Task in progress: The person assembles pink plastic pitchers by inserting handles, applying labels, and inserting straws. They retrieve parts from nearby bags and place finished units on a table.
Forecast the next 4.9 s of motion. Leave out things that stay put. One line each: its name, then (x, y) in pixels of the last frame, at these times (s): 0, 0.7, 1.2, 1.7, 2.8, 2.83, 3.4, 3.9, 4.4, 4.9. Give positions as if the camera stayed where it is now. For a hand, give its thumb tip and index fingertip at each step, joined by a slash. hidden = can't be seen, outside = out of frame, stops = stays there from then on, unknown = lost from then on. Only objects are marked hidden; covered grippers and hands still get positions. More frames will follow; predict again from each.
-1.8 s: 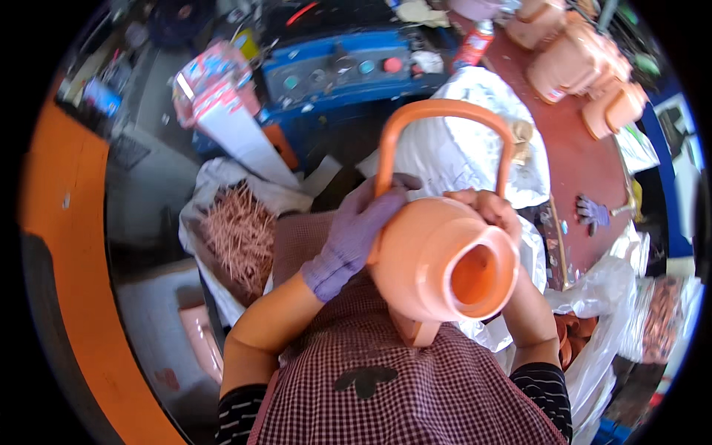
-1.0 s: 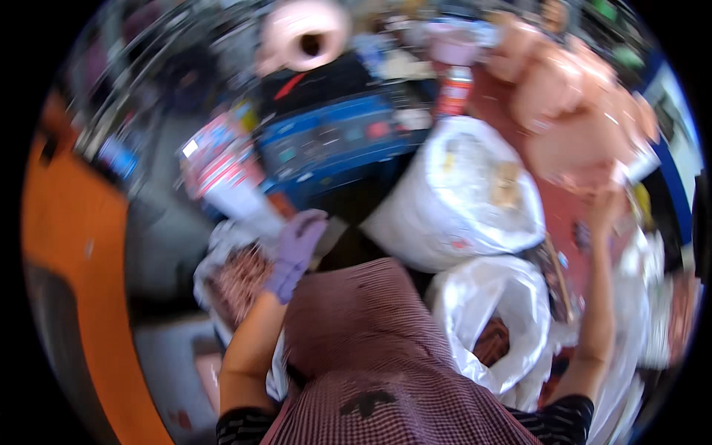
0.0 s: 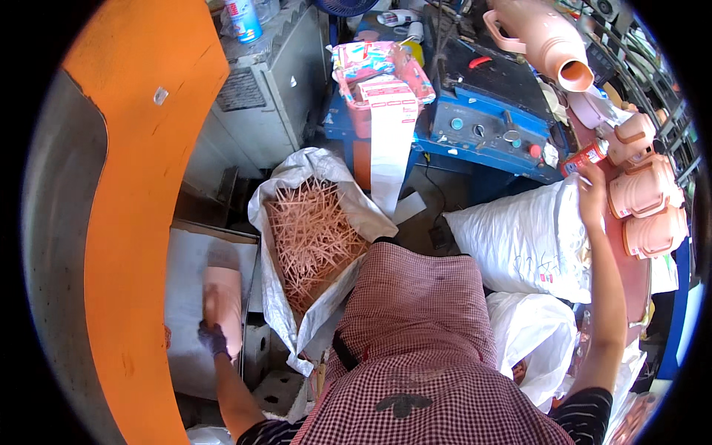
pink plastic pitcher: (222, 306) (290, 238) (298, 246) (444, 281) (442, 277) (437, 276) (456, 289) (520, 337) (371, 204) (576, 288)
small red and white label: hidden hidden (434, 205) (482, 257) (446, 272) (448, 272) hidden hidden hidden hidden
thin pink plastic stick: hidden (325, 373) (314, 386) (319, 331) hidden hidden (347, 157) (417, 323) hidden hidden
left hand: (216, 324)/(205, 322) (308, 279)/(322, 269) (285, 274)/(294, 259) (392, 306)/(396, 280) (346, 289)/(330, 265) (326, 289)/(314, 268) (376, 226)/(362, 147) (445, 370)/(475, 292) (316, 199)/(227, 99) (513, 291)/(510, 234)
right hand: (579, 179)/(580, 166) (407, 109)/(406, 101) (447, 209)/(452, 204) (491, 253)/(491, 256) (459, 263)/(438, 275) (462, 266)/(440, 277) (485, 311)/(481, 300) (427, 378)/(426, 358) (569, 238)/(570, 235) (571, 243)/(572, 221)

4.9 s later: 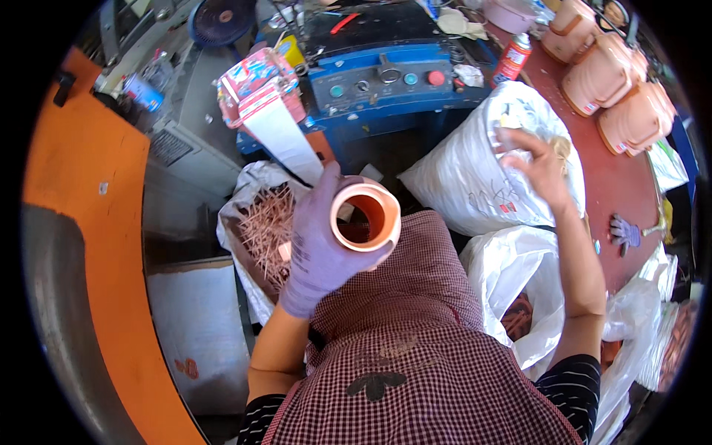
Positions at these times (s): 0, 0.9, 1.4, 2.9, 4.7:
pink plastic pitcher: (362, 219) (392, 223) (307, 209) outside outside
pink plastic pitcher: outside outside outside (472, 243) (390, 216)
translucent white sealing ring: (510, 154) (395, 228) hidden hidden hidden
left hand: (398, 239)/(359, 178) (413, 250)/(391, 181) (324, 225)/(275, 174) outside (332, 249)/(316, 217)
right hand: (501, 162)/(499, 136) (406, 249)/(412, 247) outside (489, 241)/(510, 197) (574, 246)/(570, 233)

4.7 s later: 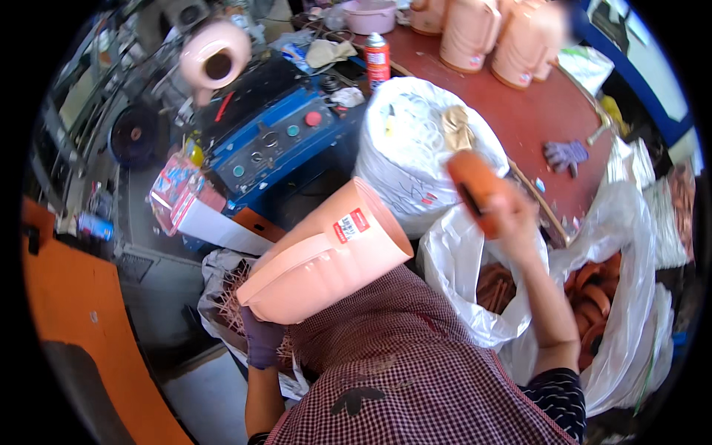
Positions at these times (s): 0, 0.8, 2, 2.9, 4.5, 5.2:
pink plastic pitcher: (325, 256) (302, 257) (369, 259) (317, 279) (311, 213) (494, 44)
orange arched handle: hidden hidden hidden (329, 104) (213, 139) hidden
orange round base cap: (476, 191) (409, 203) hidden hidden hidden hidden
left hand: (287, 304)/(263, 283) (214, 304)/(217, 283) (340, 271)/(296, 213) (310, 289)/(240, 231) (214, 222)/(243, 232) (276, 271)/(282, 271)
right hand: (494, 202)/(489, 190) (414, 196)/(393, 195) (502, 234)/(507, 234) (373, 188)/(362, 208) (397, 306)/(391, 277) (512, 56)/(517, 56)

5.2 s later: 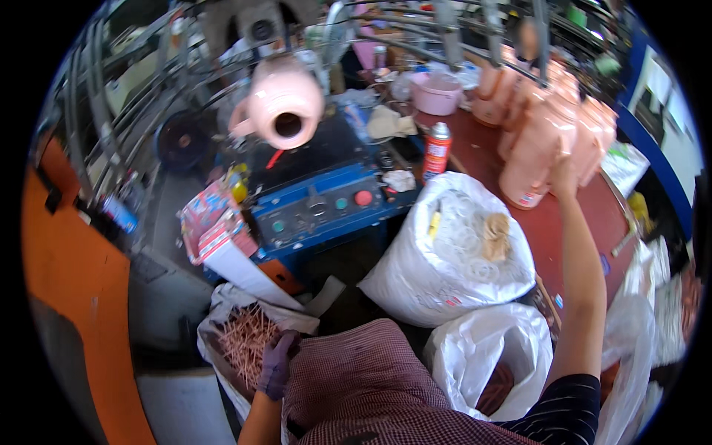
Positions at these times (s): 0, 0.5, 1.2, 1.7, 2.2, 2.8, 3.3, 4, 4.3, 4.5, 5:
pink plastic pitcher: (540, 150) hidden hidden hidden hidden (527, 134) stops
pink plastic pitcher: hidden hidden hidden hidden hidden outside outside (207, 437) (234, 382) (266, 373) (259, 368)
left hand: (288, 335)/(293, 336) (231, 410)/(226, 415) outside (230, 444)/outside outside outside outside outside (224, 414)/(213, 402) (259, 394)/(247, 379) (268, 388)/(255, 372)

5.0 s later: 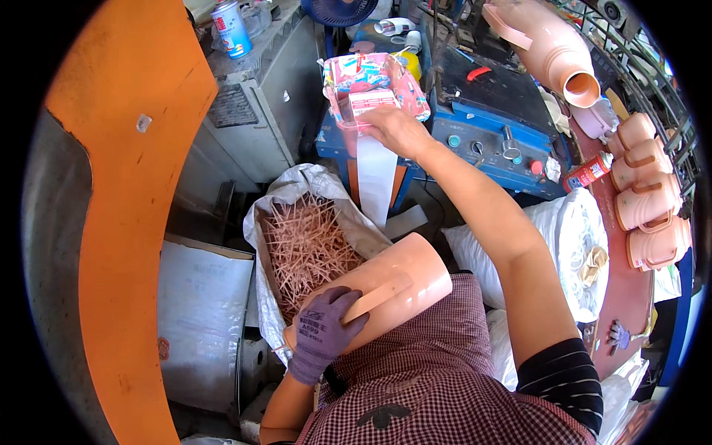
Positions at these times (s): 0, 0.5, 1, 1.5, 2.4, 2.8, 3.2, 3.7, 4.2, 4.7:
pink plastic pitcher: (376, 291) (382, 280) (398, 286) (413, 294) (417, 290) (440, 285) (430, 284) (433, 287) (422, 315) (391, 333)
small red and white label: hidden hidden (456, 247) (451, 274) (449, 275) (474, 268) (473, 278) (474, 275) hidden hidden
long strip of labels: (376, 161) (375, 165) (395, 168) stops
beige wiping cloth: (594, 265) (594, 265) (594, 265) (594, 265) (591, 258) (588, 258) (443, 301) (438, 305) (581, 229) (581, 229)
thin pink plastic stick: hidden (290, 351) (308, 358) (323, 367) hidden hidden (330, 337) (327, 305) (324, 274) (260, 260)
left hand: (363, 316)/(355, 292) (366, 307)/(354, 285) (381, 323)/(375, 300) (401, 331)/(399, 309) (389, 307)/(388, 280) (414, 300)/(410, 277) (413, 315)/(415, 292) (416, 314)/(412, 291) (382, 370)/(398, 359) (274, 281)/(290, 257)
right hand: (369, 130)/(362, 119) (367, 134)/(368, 127) (458, 245)/(462, 248) (457, 272)/(461, 275) (584, 260)/(586, 251) (590, 264)/(590, 260) (448, 302)/(453, 291) (454, 308)/(453, 297) (565, 242)/(569, 236) (454, 358)/(457, 308)

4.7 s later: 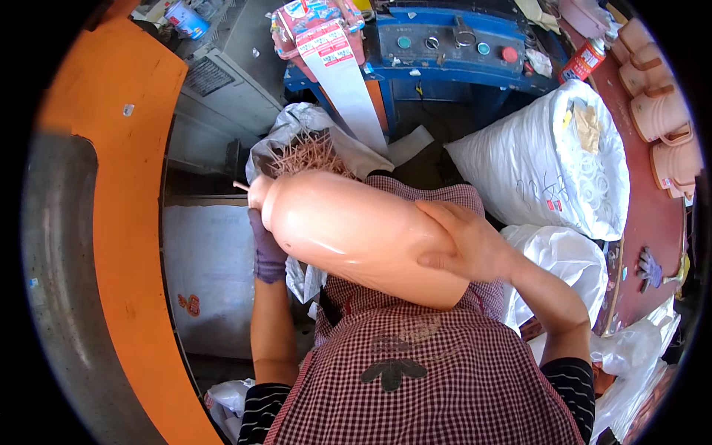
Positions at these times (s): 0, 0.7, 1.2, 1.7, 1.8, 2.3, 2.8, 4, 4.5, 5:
pink plastic pitcher: (362, 237) (322, 196) (351, 204) (359, 211) (364, 202) (376, 210) (342, 210) (309, 143) (423, 186) (430, 191)
thin pink plastic stick: (241, 186) (231, 74) (287, 83) (276, 89) (293, 82) (292, 75) hidden hidden hidden hidden
left hand: (254, 201)/(270, 180) (229, 126)/(283, 69) (269, 118)/(320, 92) (255, 137)/(322, 85) (269, 130)/(334, 81) (271, 130)/(349, 72) (336, 146)/(355, 129) (335, 168)/(246, 93) (458, 216)/(437, 147) (464, 223)/(453, 166)
right hand: (425, 261)/(426, 203) (416, 155)/(408, 128) (369, 255)/(399, 178) (422, 215)/(415, 185) (380, 251)/(369, 205) (405, 77)/(409, 63) (348, 240)/(316, 217) (589, 164)/(590, 160) (447, 221)/(432, 206) (458, 232)/(452, 228)

